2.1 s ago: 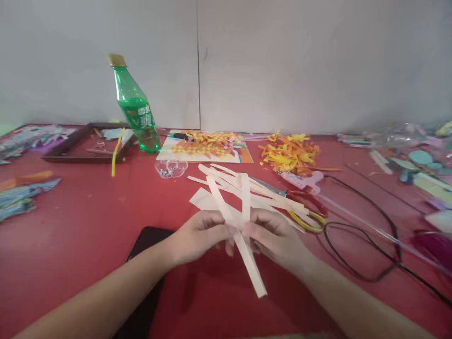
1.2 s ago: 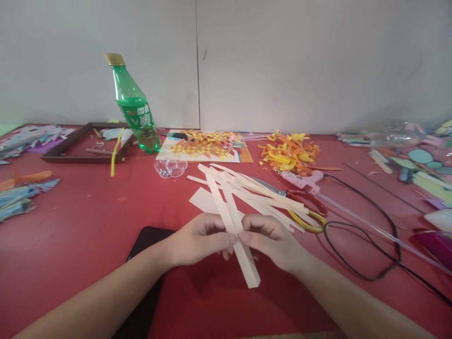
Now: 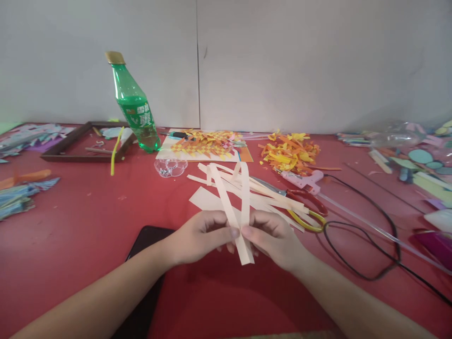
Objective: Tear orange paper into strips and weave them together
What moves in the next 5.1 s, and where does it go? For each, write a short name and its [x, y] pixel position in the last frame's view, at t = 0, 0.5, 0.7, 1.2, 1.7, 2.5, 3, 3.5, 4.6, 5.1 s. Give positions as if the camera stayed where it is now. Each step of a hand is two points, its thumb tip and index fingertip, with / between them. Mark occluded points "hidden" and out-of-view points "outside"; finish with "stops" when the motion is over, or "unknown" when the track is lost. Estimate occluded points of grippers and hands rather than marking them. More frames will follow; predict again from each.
narrow split pale orange paper strip: [230, 205] [225, 203] [233, 197] [224, 197] [221, 193] [263, 200] [244, 184] hidden hidden hidden
wide pale orange paper strip: [207, 201] [207, 201] [207, 201] [207, 201] [207, 201] [263, 246] [261, 245] [247, 237] [244, 249] [243, 235]
left hand: [243, 233]/[246, 245] [248, 239]/[251, 256] [245, 238]/[251, 253] [238, 223]/[237, 236] [241, 244]/[229, 250] [222, 229]/[229, 213] [224, 231]/[228, 216] [225, 237]/[222, 223] [220, 235]/[218, 226] [222, 217]/[218, 214]
right hand: [241, 228]/[244, 239] [243, 220]/[247, 234] [242, 227]/[246, 242] [246, 214]/[251, 233] [233, 228]/[242, 225] [302, 202]/[296, 208] [243, 185]/[241, 188] [241, 199]/[237, 198] [236, 227]/[236, 227] [241, 215]/[238, 221]

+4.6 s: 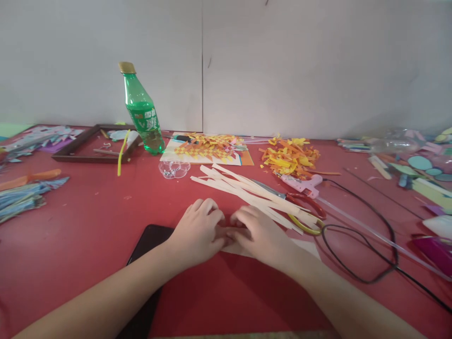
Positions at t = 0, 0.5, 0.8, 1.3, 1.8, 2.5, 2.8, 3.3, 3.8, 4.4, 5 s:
wide pale orange paper strip: [244, 247] [243, 234] [241, 215] [264, 238] [279, 230] [281, 231] [281, 231] [278, 229] [263, 216] [245, 174] [285, 191]
left hand: [221, 235]/[219, 226] [223, 218]/[219, 214] [220, 200]/[211, 194] [223, 207]/[217, 211] [233, 220]/[232, 208] [228, 218]/[233, 203] [229, 219]/[232, 204] [225, 208]/[221, 210] [219, 200]/[210, 189] [221, 200]/[216, 200] [233, 210]/[228, 210]
right hand: [237, 227]/[236, 228] [242, 216]/[238, 222] [250, 206]/[244, 206] [226, 231]/[231, 218] [239, 218]/[229, 213] [237, 220]/[226, 210] [236, 221]/[224, 213] [232, 221]/[228, 217] [244, 216]/[241, 195] [233, 212]/[230, 218] [236, 208]/[234, 214]

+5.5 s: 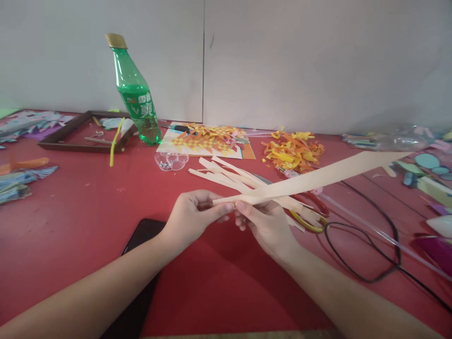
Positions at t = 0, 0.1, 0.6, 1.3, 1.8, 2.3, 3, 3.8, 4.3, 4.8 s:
wide pale orange paper strip: [297, 185] [297, 184] [290, 184] [295, 182] [298, 180] [299, 177] [275, 173] [269, 172] [265, 179] [259, 187]
left hand: [234, 206]/[228, 212] [234, 205]/[227, 211] [233, 204]/[225, 212] [234, 211]/[225, 211] [230, 206]/[218, 195] [223, 201]/[205, 193] [235, 208]/[226, 209] [236, 218]/[231, 226] [237, 216]/[232, 234] [236, 225]/[231, 239]
right hand: [237, 202]/[235, 206] [238, 202]/[236, 206] [238, 200]/[236, 206] [234, 203]/[234, 211] [248, 193]/[249, 203] [249, 190]/[253, 203] [240, 203]/[240, 211] [243, 204]/[248, 216] [242, 205]/[248, 216] [248, 198]/[254, 208]

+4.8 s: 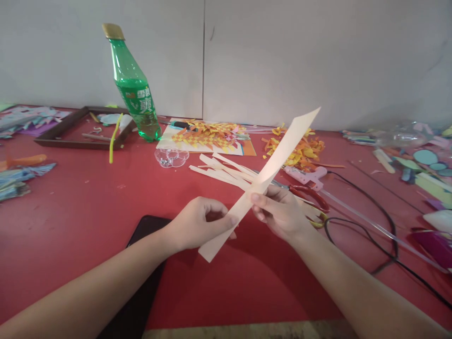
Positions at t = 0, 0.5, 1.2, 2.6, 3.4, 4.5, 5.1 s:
wide pale orange paper strip: [261, 183] [246, 199] [234, 218] [223, 250] [217, 260] [215, 266] [246, 260]
left hand: [239, 220]/[233, 235] [242, 222]/[233, 241] [240, 216]/[234, 236] [239, 213]/[230, 234] [240, 213]/[234, 238] [237, 215]/[229, 236] [242, 210]/[239, 232]
right hand: [250, 194]/[256, 204] [243, 207]/[247, 215] [246, 198]/[255, 210] [246, 198]/[255, 208] [242, 203]/[252, 213] [245, 199]/[252, 206] [252, 190]/[255, 199]

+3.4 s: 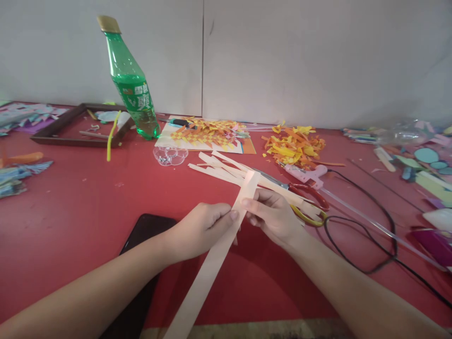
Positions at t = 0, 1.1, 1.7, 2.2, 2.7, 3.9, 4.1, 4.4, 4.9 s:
wide pale orange paper strip: [215, 259] [214, 265] [246, 260] [276, 260] [270, 278] [265, 270] [261, 264] [249, 257] [247, 236]
left hand: [240, 212]/[233, 237] [237, 214]/[229, 234] [242, 209]/[238, 231] [238, 203]/[231, 214] [241, 223]/[231, 228] [230, 209]/[218, 223] [224, 198]/[217, 213] [217, 184]/[214, 193] [217, 180]/[213, 193]
right hand: [241, 201]/[251, 212] [244, 197]/[252, 204] [251, 188]/[254, 197] [238, 204]/[243, 214] [233, 211]/[240, 217] [238, 210]/[239, 212] stops

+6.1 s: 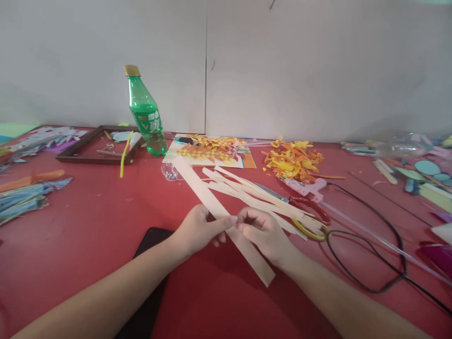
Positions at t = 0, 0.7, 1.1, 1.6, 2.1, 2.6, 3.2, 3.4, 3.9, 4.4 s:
wide pale orange paper strip: [224, 218] [188, 191] [218, 210] [244, 253] [265, 262] [264, 281] [262, 282] stops
left hand: [236, 218]/[231, 233] [204, 186]/[199, 209] [217, 197]/[210, 212] [252, 260]/[245, 252] [226, 202]/[221, 210] [239, 225]/[234, 230] [239, 225]/[232, 228] [237, 225]/[233, 229] [236, 222]/[233, 228] [235, 222]/[232, 228]
right hand: [237, 227]/[242, 230] [247, 218]/[250, 220] [254, 206]/[255, 212] [239, 220]/[246, 229] [241, 226]/[247, 233] [237, 220]/[240, 225] [236, 221]/[240, 226] [238, 223]/[241, 227] stops

